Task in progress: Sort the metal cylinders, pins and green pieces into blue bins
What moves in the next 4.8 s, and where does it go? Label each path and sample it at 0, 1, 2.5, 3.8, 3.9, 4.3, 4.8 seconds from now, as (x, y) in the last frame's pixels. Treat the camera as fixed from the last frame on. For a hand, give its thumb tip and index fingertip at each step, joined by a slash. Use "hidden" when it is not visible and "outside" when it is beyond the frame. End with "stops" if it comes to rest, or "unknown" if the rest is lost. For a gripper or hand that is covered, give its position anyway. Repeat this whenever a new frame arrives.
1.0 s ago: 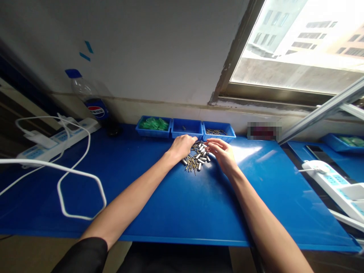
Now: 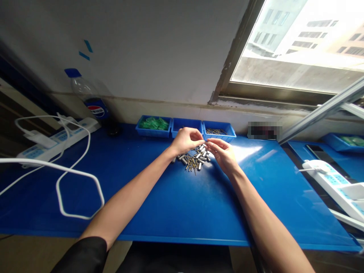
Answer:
left hand: (204, 142)/(203, 141) (188, 145)/(195, 144) (191, 146)/(196, 146) (199, 144)/(202, 136) (201, 144)/(203, 137) (192, 145)/(197, 145) (199, 144)/(203, 139)
right hand: (208, 144)/(208, 140) (211, 143)/(210, 136) (214, 141)/(213, 138) (205, 146)/(204, 142) (205, 146)/(203, 143) (214, 141)/(213, 135) (210, 144)/(208, 141)

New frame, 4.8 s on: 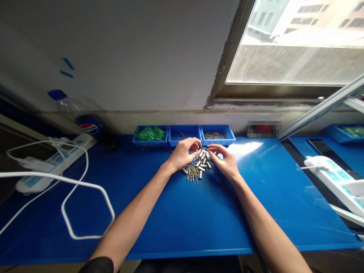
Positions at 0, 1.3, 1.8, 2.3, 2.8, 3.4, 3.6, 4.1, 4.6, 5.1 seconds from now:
thin metal pin: hidden hidden (215, 155) (204, 152) (202, 150) (203, 149) hidden hidden hidden hidden
left hand: (198, 152)/(201, 147) (198, 151)/(199, 151) (198, 152)/(199, 152) (203, 154)/(205, 153) (200, 150)/(199, 148) (198, 150)/(199, 148) (192, 145)/(194, 144) (194, 156)/(205, 150) (193, 155)/(200, 153) (193, 151)/(195, 153)
right hand: (209, 152)/(207, 148) (215, 153)/(211, 151) (218, 159)/(213, 156) (206, 154)/(211, 153) (204, 153)/(205, 151) (206, 152)/(204, 150) (209, 151)/(209, 138) (205, 153)/(203, 148) (205, 154)/(202, 147) (210, 152)/(208, 150)

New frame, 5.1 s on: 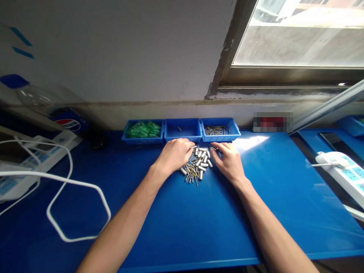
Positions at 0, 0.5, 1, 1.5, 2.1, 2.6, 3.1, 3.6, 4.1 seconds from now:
thin metal pin: hidden (193, 148) (202, 150) (201, 151) hidden hidden hidden hidden hidden
left hand: (192, 149)/(195, 151) (191, 147)/(195, 145) (197, 153)/(201, 154) (195, 151)/(198, 152) (190, 153)/(196, 151) (197, 149)/(202, 148) (198, 151)/(209, 137) (196, 150)/(198, 150) (196, 151)/(196, 153)
right hand: (211, 150)/(209, 147) (216, 150)/(210, 141) (205, 155)/(209, 146) (205, 153)/(205, 149) (212, 148)/(213, 136) (211, 149)/(210, 144) (207, 152)/(205, 145) (215, 148)/(211, 143) (218, 147)/(215, 138)

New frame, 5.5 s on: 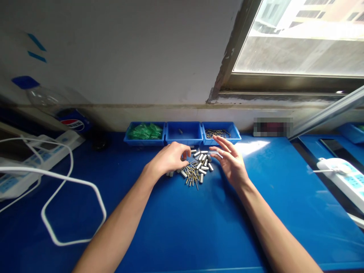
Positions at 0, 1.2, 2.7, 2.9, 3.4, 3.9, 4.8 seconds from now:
left hand: (187, 162)/(190, 159) (201, 150)/(201, 148) (190, 158)/(197, 156) (193, 159)/(197, 160) (195, 151)/(199, 151) (208, 154)/(205, 153) (195, 158)/(201, 158)
right hand: (217, 150)/(218, 138) (210, 154)/(209, 148) (214, 151)/(214, 143) (215, 151)/(214, 143) (216, 151)/(213, 144) (209, 156)/(209, 151) (217, 151)/(215, 142)

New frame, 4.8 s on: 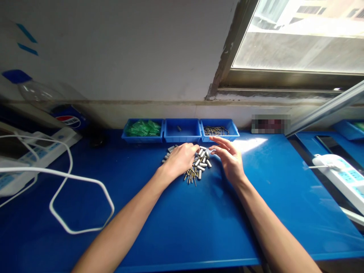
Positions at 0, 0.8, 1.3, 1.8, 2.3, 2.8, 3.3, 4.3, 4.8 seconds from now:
silver metal cylinder: hidden hidden hidden hidden hidden (204, 147) (202, 142) (183, 129) (183, 129)
left hand: (193, 154)/(200, 154) (203, 150)/(200, 149) (200, 152)/(200, 151) (199, 155)/(208, 154) (193, 154)/(201, 151) (205, 152)/(206, 146) (203, 144)/(200, 142) (191, 153)/(200, 149) (206, 149)/(205, 144)
right hand: (215, 147)/(214, 138) (208, 151)/(208, 145) (207, 152)/(207, 148) (215, 147)/(215, 137) (215, 148)/(214, 142) (206, 152)/(206, 148) (208, 151)/(208, 142) (213, 148)/(211, 143) (210, 149)/(210, 144)

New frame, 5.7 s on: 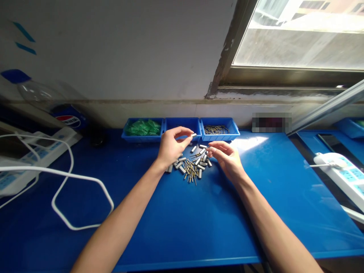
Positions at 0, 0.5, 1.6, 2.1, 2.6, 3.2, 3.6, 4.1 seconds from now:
silver metal cylinder: (194, 135) (179, 127) stops
silver metal cylinder: hidden hidden (205, 146) (204, 146) (187, 135) (184, 133) stops
left hand: (195, 137)/(194, 135) (198, 152)/(205, 153) (207, 147)/(205, 141) (207, 148)/(205, 146) (188, 137)/(191, 136) (191, 152)/(198, 152) (201, 150)/(203, 143) (195, 152)/(198, 149)

